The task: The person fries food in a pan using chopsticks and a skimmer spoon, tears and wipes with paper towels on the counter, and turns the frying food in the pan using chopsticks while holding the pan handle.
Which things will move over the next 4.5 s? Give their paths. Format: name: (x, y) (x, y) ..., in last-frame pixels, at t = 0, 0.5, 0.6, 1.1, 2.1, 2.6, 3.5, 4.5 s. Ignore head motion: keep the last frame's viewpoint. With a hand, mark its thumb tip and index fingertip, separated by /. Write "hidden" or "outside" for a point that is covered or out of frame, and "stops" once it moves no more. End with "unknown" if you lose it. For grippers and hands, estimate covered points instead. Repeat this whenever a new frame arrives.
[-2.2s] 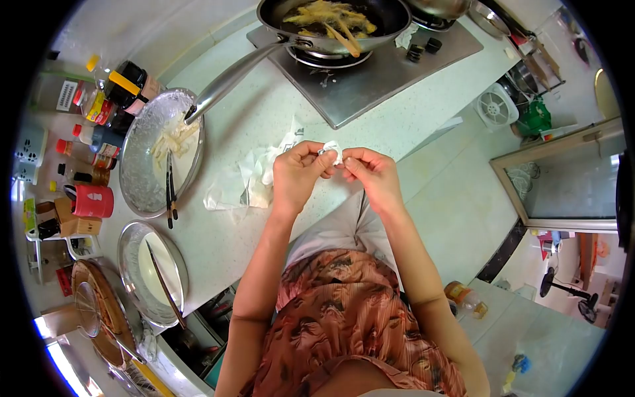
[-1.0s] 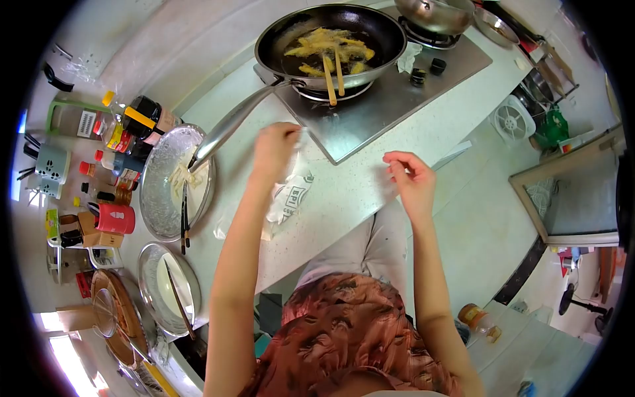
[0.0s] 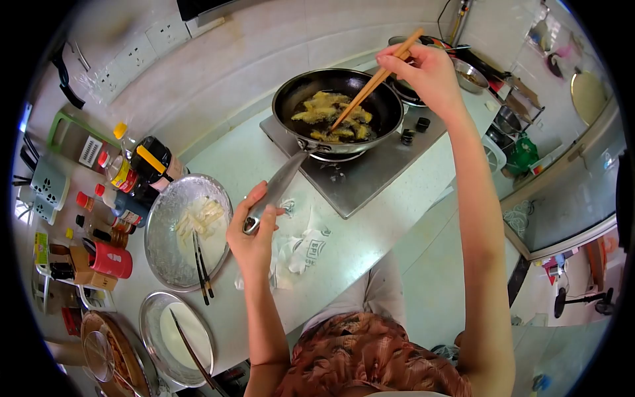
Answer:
pair of light wooden chopsticks: (377, 79) (362, 85) (383, 87) (405, 94) (384, 109) (389, 102) (357, 100) (371, 114)
left hand: (268, 206)/(263, 188) (276, 211)/(265, 193) (279, 212)/(265, 194) (300, 210)/(291, 191) (363, 198)/(362, 188) (362, 201)/(363, 189) (360, 202)/(361, 191) (340, 201)/(348, 194)
right hand: (377, 64)/(378, 61) (362, 78)/(363, 76) (386, 75)/(385, 75) (409, 82)/(408, 77) (401, 92)/(396, 88) (402, 91)/(400, 88) (384, 84)/(379, 79) (378, 107)/(374, 103)

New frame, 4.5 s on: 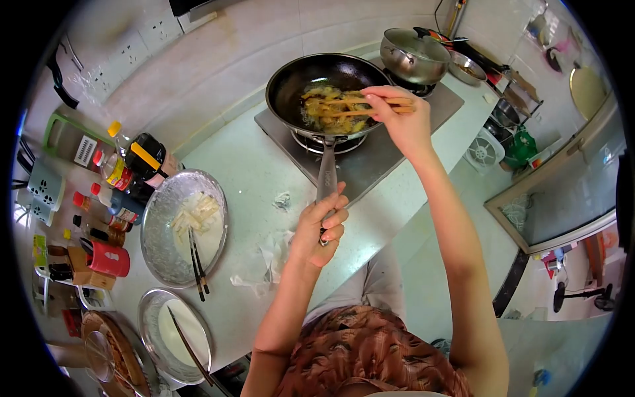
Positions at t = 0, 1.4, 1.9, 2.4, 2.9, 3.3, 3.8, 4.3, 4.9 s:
pair of light wooden chopsticks: (365, 105) (383, 111) (424, 103) (416, 105) (381, 107) (376, 107) (336, 111) (380, 86) (414, 92)
battered fried food strips: (333, 109) (330, 108) (332, 109) (334, 104) (341, 100) (330, 102) (330, 92) (338, 102) (345, 106)
left hand: (334, 193)/(342, 186) (334, 198)/(343, 190) (322, 197)/(332, 189) (315, 196)/(328, 189) (319, 196)/(331, 188) (321, 194)/(333, 186) stops
right hand: (372, 97)/(368, 93) (411, 100)/(403, 99) (437, 95)/(432, 89) (428, 94)/(422, 88) (386, 104)/(382, 97) (377, 108)/(376, 100) (336, 114)/(334, 106) (378, 86)/(379, 79) (416, 83)/(414, 79)

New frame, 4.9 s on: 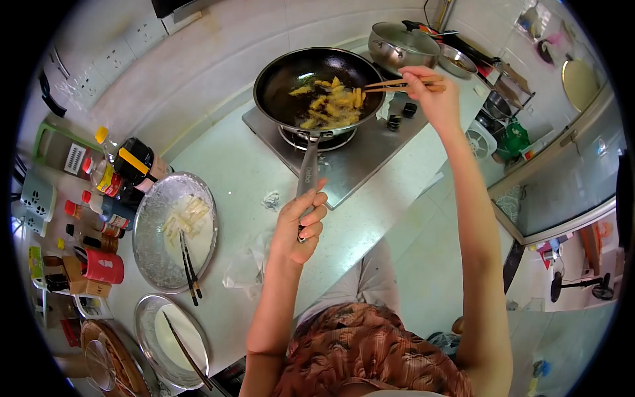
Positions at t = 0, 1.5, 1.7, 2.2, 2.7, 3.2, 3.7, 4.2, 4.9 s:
pair of light wooden chopsticks: (403, 85) (363, 90) (369, 94) (362, 90) (408, 92) (409, 92) (401, 89) (418, 83) (382, 80)
black frying pan with steel handle: (319, 92) (320, 90) (318, 90) (318, 92) (314, 96) (312, 96) (323, 89) (326, 80) (321, 76)
battered fried food strips: (331, 102) (319, 103) (318, 103) (317, 103) (316, 105) (317, 109) (317, 102) (329, 78) (319, 79)
left hand: (310, 192)/(322, 182) (312, 190)/(325, 183) (313, 191)/(324, 183) (314, 191)/(325, 183) (313, 189)/(325, 183) (314, 189)/(324, 183) (312, 193)/(323, 185) (311, 198)/(321, 190) (324, 195)/(319, 196)
right hand: (405, 76)/(402, 73) (366, 85)/(363, 80) (370, 89)/(368, 83) (374, 81)/(370, 78) (436, 84)/(431, 80) (424, 79)/(419, 74) (407, 79)/(407, 79) (424, 78)/(422, 79) (396, 74)/(390, 75)

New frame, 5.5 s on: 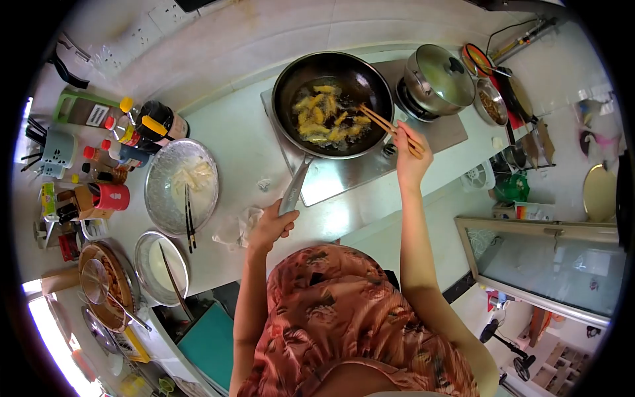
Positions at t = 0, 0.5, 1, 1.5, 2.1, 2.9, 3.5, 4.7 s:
pair of light wooden chopsticks: (391, 130) (385, 137) (378, 149) (351, 163) (367, 143) (372, 141) (376, 147) (384, 146)
right hand: (401, 130)/(399, 123) (394, 140)/(394, 132) (387, 156)/(388, 146) (353, 176)/(351, 166) (369, 144)/(368, 135) (410, 147)/(406, 140) (392, 150)/(389, 141) (399, 143)/(397, 137)

